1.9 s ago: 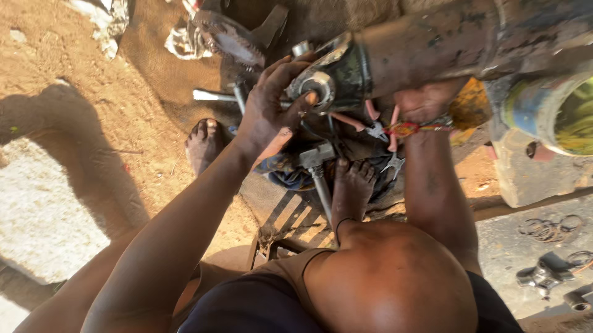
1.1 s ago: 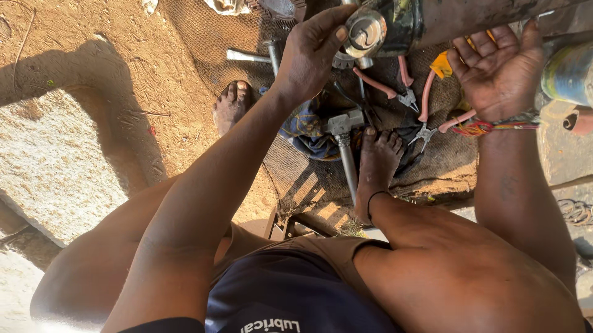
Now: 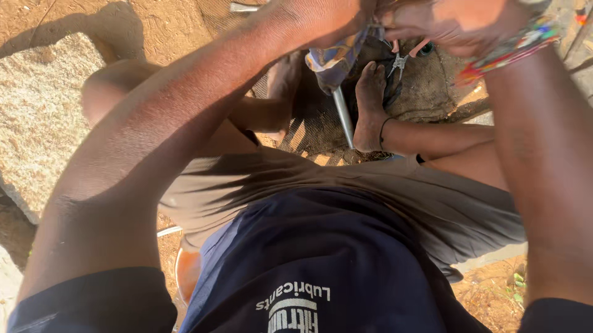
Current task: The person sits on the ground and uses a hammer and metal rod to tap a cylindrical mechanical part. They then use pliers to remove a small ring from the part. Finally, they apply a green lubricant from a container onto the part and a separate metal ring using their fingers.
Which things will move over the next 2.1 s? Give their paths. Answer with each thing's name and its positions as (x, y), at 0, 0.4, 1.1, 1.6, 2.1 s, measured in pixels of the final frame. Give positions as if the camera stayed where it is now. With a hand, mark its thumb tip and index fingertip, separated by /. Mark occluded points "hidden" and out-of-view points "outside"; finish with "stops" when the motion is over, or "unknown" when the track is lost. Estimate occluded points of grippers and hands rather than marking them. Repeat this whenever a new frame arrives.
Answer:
steel hammer: (339, 102) (339, 102) (324, 89) (320, 83) (313, 79)
blue and orange checked rag: (334, 57) (326, 103) (317, 104) (312, 100) (312, 100)
left hand: (359, 9)/(357, 15) (336, 0)/(333, 4) (266, 16)/(255, 16) (268, 28)/(275, 4) (258, 33)/(260, 24)
right hand: (379, 4)/outside (337, 114)/(339, 99) (323, 88)/(343, 75) (325, 78)/(333, 84) (536, 54)/(539, 58)

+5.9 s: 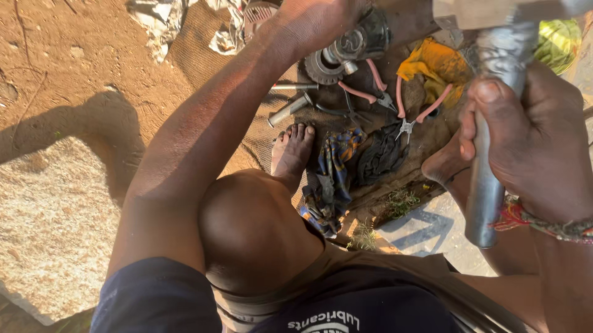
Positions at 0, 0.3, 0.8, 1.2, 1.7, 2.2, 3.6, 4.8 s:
steel hammer: (500, 79) (457, 122) (361, 165) (369, 163) stops
black-handled circlip pliers: (345, 109) (345, 109) (345, 109) (345, 109) (345, 109) (340, 123) (390, 20) (361, 138)
left hand: outside/(340, 5) (317, 11)/(310, 13) (268, 102)/(273, 98) (293, 91)/(294, 88) (308, 113)/(303, 97) (351, 130)/(354, 113) (382, 48)/(385, 26) (350, 156)/(372, 137)
right hand: (484, 84)/(479, 103) (432, 143)/(439, 129) (360, 184)/(370, 177) (375, 146)/(380, 145) (348, 133)/(355, 124) (351, 155)/(343, 149) (392, 23)/(391, 20) (384, 109)/(397, 89)

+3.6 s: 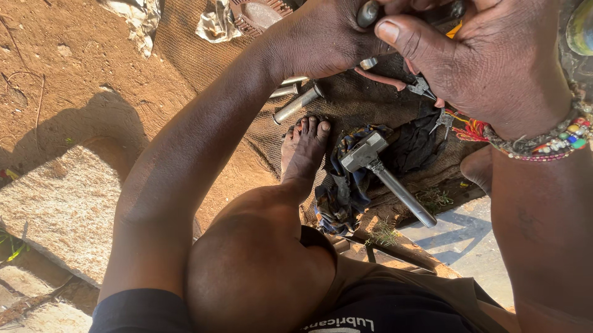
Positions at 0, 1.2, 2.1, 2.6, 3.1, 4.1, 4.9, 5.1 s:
black-handled circlip pliers: (408, 13) (376, 148) (351, 129) stops
pink-handled pliers with thick jaws: (406, 80) (406, 89) (448, 45) (419, 43) (418, 50) (428, 22) (434, 19) (435, 26)
left hand: (398, 48)/(404, 16) (363, 167)/(389, 146) (403, 44)/(398, 35) (394, 49)/(389, 37) (388, 59)/(388, 43) (399, 49)/(387, 39) (389, 35)/(381, 14) (382, 34)/(371, 20)
right hand: (407, 25)/(407, 20) (408, 104)/(423, 80) (441, 78)/(439, 55) (564, 19)/(475, 47) (549, 27)/(414, 8) outside (459, 4)/outside outside

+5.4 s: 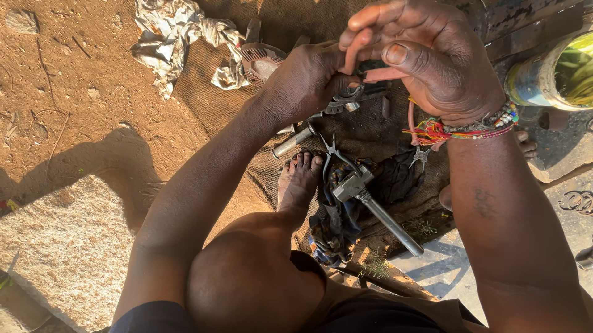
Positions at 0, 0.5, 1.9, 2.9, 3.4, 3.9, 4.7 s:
pink-handled pliers with thick jaws: (363, 67) (358, 69) (349, 78) (341, 59) (337, 70) (345, 70) (378, 63)
left hand: (357, 85)/(353, 71) (355, 86)/(349, 76) (347, 96)/(343, 84) (350, 105)/(353, 77) (368, 104)/(371, 74) (362, 107)/(367, 91) (379, 102)/(382, 89)
right hand: (393, 54)/(368, 31) (377, 66)/(354, 38) (333, 124)/(312, 78) (335, 74)/(313, 48) (367, 79)/(323, 44) (340, 97)/(324, 62) (333, 69)/(364, 72)

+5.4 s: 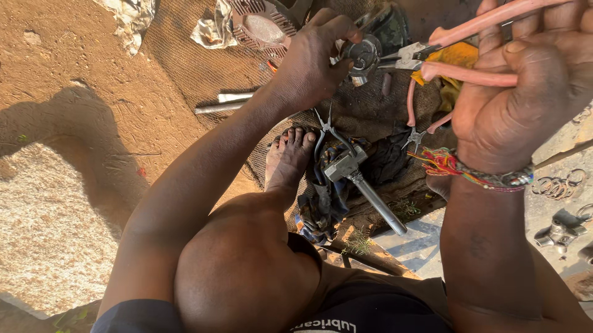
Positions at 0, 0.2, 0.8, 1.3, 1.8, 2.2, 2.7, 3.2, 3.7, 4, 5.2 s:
round metal punch rod: (227, 106) (227, 106) (227, 106) (227, 106) (227, 106) (227, 106) (227, 106) (227, 106) (227, 106) (227, 106) (241, 102)
pink-handled pliers with thick jaws: (445, 54) (427, 46) (410, 46) (416, 53) (392, 48) (371, 44) (502, 71) (377, 136) (384, 140) stops
left hand: (347, 60)/(355, 39) (349, 63)/(354, 40) (367, 87)/(377, 34) (410, 152)/(415, 12) (417, 60)/outside (411, 53)/outside (331, 38)/(328, 21) (342, 50)/(336, 36) (345, 48)/(336, 38) (338, 49)/(339, 34) (256, 96)/(274, 85)
right hand: (505, 48)/(524, 17) (482, 41)/outside (450, 53)/outside (350, 92)/(411, 27) (316, 41)/outside (331, 40)/(349, 32) (469, 52)/(532, 20) (353, 142)/(402, 107) (344, 134)/(348, 130) (347, 138)/(353, 134) (353, 186)/(366, 177)

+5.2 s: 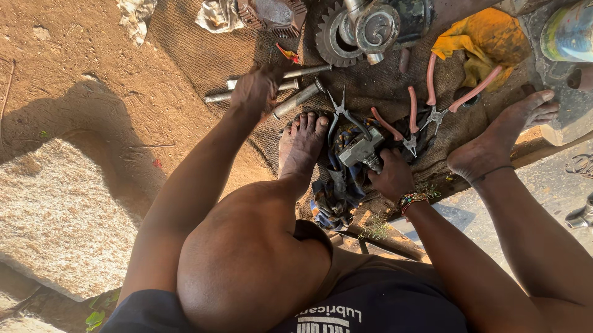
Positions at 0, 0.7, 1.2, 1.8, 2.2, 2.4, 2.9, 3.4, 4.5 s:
steel hammer: (372, 162) (373, 163) (375, 163) (375, 156) (377, 153) (407, 181) outside (539, 274) (592, 310)
round metal punch rod: (250, 92) (257, 89) (302, 47) (357, 28) outside (478, 10) (501, 97) hidden (424, 76)
left hand: (265, 83)/(284, 70) (275, 83)/(279, 75) (314, 37)/(308, 39) (422, 8)/outside (428, 17)/outside (440, 28)/(447, 1) (453, 58)/outside (434, 3)/outside (417, 26)/(429, 3)
right hand: (370, 173)/(383, 164) (369, 173)/(383, 157) (368, 174)/(383, 159) (371, 167)/(381, 155) (372, 165)/(384, 151) (382, 166)/(389, 160) (553, 119)/(495, 107) (538, 196)/(504, 187) (560, 204)/(530, 190)

